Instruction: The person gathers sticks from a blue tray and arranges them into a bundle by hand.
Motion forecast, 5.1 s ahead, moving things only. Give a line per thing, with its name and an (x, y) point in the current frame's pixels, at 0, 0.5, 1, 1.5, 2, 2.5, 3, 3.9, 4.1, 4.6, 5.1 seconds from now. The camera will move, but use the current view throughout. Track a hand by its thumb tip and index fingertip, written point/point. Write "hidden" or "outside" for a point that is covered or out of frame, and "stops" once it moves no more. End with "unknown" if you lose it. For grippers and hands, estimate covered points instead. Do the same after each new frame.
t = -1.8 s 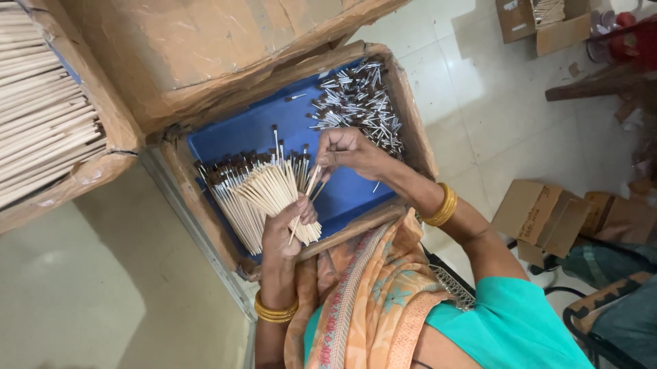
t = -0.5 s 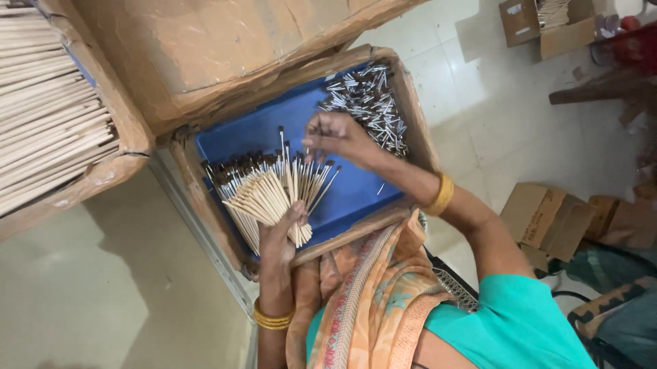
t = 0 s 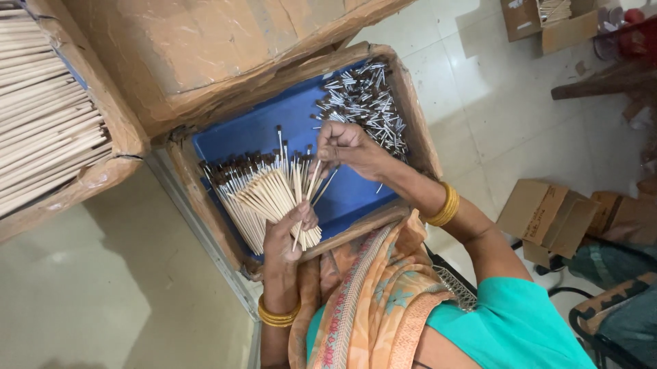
bundle of wooden sticks: (279, 204) (286, 210) (271, 203) (268, 205) (289, 199) (291, 203) (275, 205) (280, 204) (307, 216) (273, 206) (281, 204)
thin wooden paintbrush: (310, 192) (309, 165) (309, 165) (309, 165) (309, 165) hidden hidden hidden hidden hidden hidden
left hand: (303, 208)/(305, 202) (300, 212)/(292, 201) (293, 203)/(283, 198) (294, 204)/(284, 195) (313, 200)/(313, 193) (310, 209)/(300, 199) (300, 211)/(292, 205) (308, 205)/(303, 199) (315, 215)/(303, 206) (295, 207)/(284, 197) (306, 207)/(305, 201)
right hand: (322, 148)/(323, 150) (317, 139)/(313, 134) (337, 101)/(323, 89) (315, 107)/(317, 100) (328, 150)/(329, 151) (306, 193)/(294, 176) (323, 120)/(313, 107) (323, 157)/(324, 159) (313, 156)/(318, 161) (310, 133)/(311, 128) (325, 149)/(326, 151)

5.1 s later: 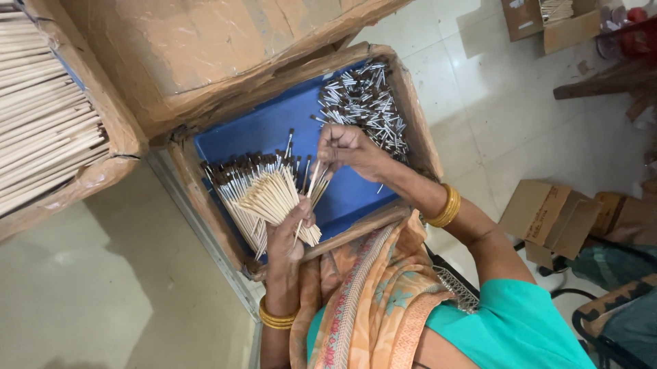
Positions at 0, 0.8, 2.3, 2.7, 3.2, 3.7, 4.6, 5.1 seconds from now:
bundle of wooden sticks: (279, 203) (270, 213) (298, 213) (275, 220) (265, 212) (266, 208) (311, 210) (269, 211)
left hand: (304, 205)/(303, 199) (294, 216)/(283, 211) (311, 205)/(302, 195) (297, 221)/(287, 212) (288, 213)/(277, 205) (289, 209)/(278, 200) (315, 207)/(309, 198) (291, 209)/(279, 198)
right hand: (323, 147)/(324, 150) (310, 110)/(303, 100) (319, 159)/(327, 160) (330, 134)/(321, 109) (322, 106)/(313, 97) (318, 121)/(309, 116) (319, 156)/(322, 156) (309, 131)/(312, 125)

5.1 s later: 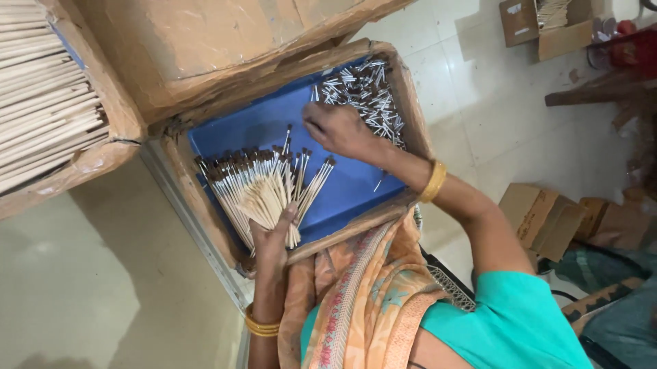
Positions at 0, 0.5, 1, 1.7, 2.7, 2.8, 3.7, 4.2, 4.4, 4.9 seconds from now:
thin wooden paintbrush: hidden hidden hidden hidden hidden (298, 183) (311, 192) hidden hidden hidden
left hand: (291, 204)/(278, 193) (304, 197)/(302, 190) (290, 211)/(282, 207) (299, 203)/(302, 199) (292, 203)/(281, 193) (295, 200)/(290, 189) (304, 208)/(304, 198) (293, 214)/(283, 203) (286, 212)/(281, 205) (308, 203)/(302, 192)
right hand: (310, 126)/(314, 120) (318, 153)/(318, 155) (320, 109)/(313, 93) (319, 142)/(319, 145) (327, 102)/(328, 95) (321, 121)/(321, 116) (324, 161)/(323, 161) (319, 119)/(309, 103) (316, 123)/(305, 107) (316, 150)/(314, 153)

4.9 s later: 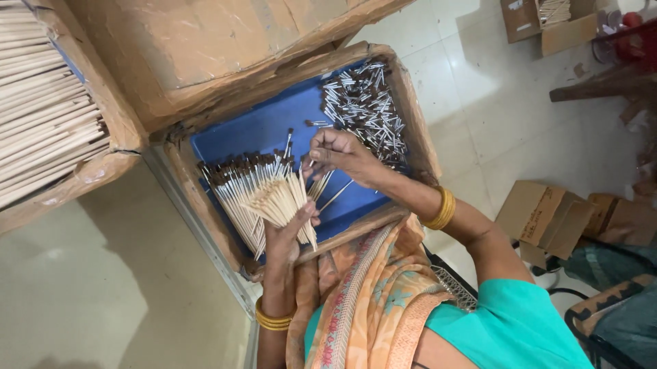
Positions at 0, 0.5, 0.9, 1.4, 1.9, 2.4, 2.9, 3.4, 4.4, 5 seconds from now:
bundle of wooden sticks: (281, 205) (281, 202) (309, 213) (265, 209) (274, 204) (309, 214) (264, 210) (272, 206) (270, 204) (280, 206)
thin wooden paintbrush: (304, 195) (311, 193) (317, 182) hidden hidden hidden hidden hidden hidden hidden
thin wooden paintbrush: hidden hidden hidden hidden (304, 193) (313, 183) hidden hidden hidden hidden
left hand: (309, 204)/(303, 194) (309, 204)/(306, 195) (314, 211)/(305, 199) (289, 210)/(276, 200) (298, 204)/(296, 196) (315, 210)/(304, 196) (289, 208)/(278, 199) (300, 206)/(296, 198) (294, 204)/(285, 193) (306, 209)/(304, 203)
right hand: (315, 152)/(314, 155) (325, 149)/(325, 152) (321, 162)/(322, 169) (321, 121)/(309, 112) (319, 146)/(318, 148) (318, 158)/(323, 160) (311, 130)/(306, 123) (314, 155)/(318, 159) (310, 137)/(313, 131) (319, 155)/(319, 159)

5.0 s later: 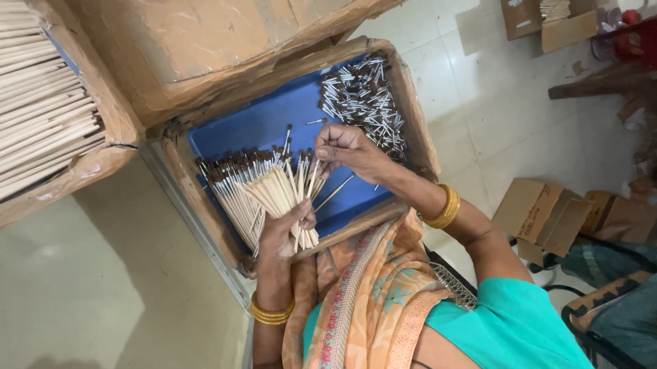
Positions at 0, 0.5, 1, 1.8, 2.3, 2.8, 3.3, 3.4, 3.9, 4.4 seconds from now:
bundle of wooden sticks: (280, 201) (280, 203) (257, 207) (280, 204) (315, 212) (259, 210) (271, 200) (280, 201) (287, 201) (267, 208)
thin wooden paintbrush: hidden hidden hidden (313, 198) (315, 182) hidden hidden hidden hidden hidden
left hand: (307, 204)/(305, 199) (311, 203)/(306, 198) (285, 206)/(271, 195) (307, 207)/(306, 198) (314, 204)/(307, 194) (283, 209)/(276, 204) (297, 202)/(296, 192) (304, 204)/(303, 195) (313, 202)/(306, 191) (289, 208)/(277, 204)
right hand: (320, 150)/(320, 153) (319, 162)/(322, 164) (316, 128)/(313, 118) (324, 159)/(323, 162) (320, 159)/(322, 164) (334, 125)/(321, 112) (316, 142)/(313, 144) (319, 144)/(315, 145) (323, 157)/(324, 161) (326, 122)/(318, 110)

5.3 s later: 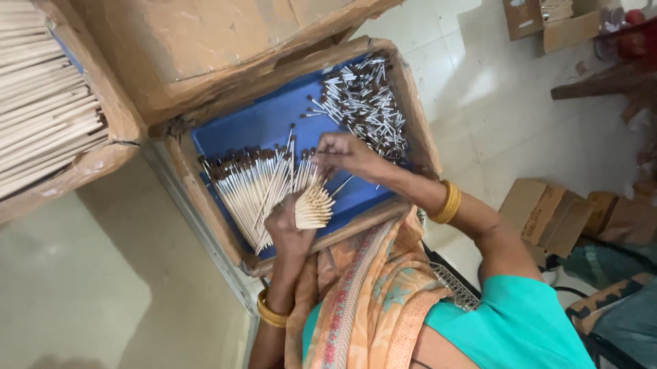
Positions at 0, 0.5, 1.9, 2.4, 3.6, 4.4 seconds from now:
bundle of wooden sticks: (310, 208) (264, 209) (257, 216) (266, 214) (271, 202) (304, 213)
left hand: (312, 210)/(306, 193) (286, 208)/(280, 202) (281, 215)/(275, 205) (294, 214)/(292, 205) (294, 206)/(292, 198) (309, 212)/(298, 201)
right hand: (316, 154)/(322, 157) (320, 134)/(305, 113) (296, 154)/(296, 146) (313, 157)/(314, 161) (309, 140)/(307, 133) (308, 162)/(312, 166)

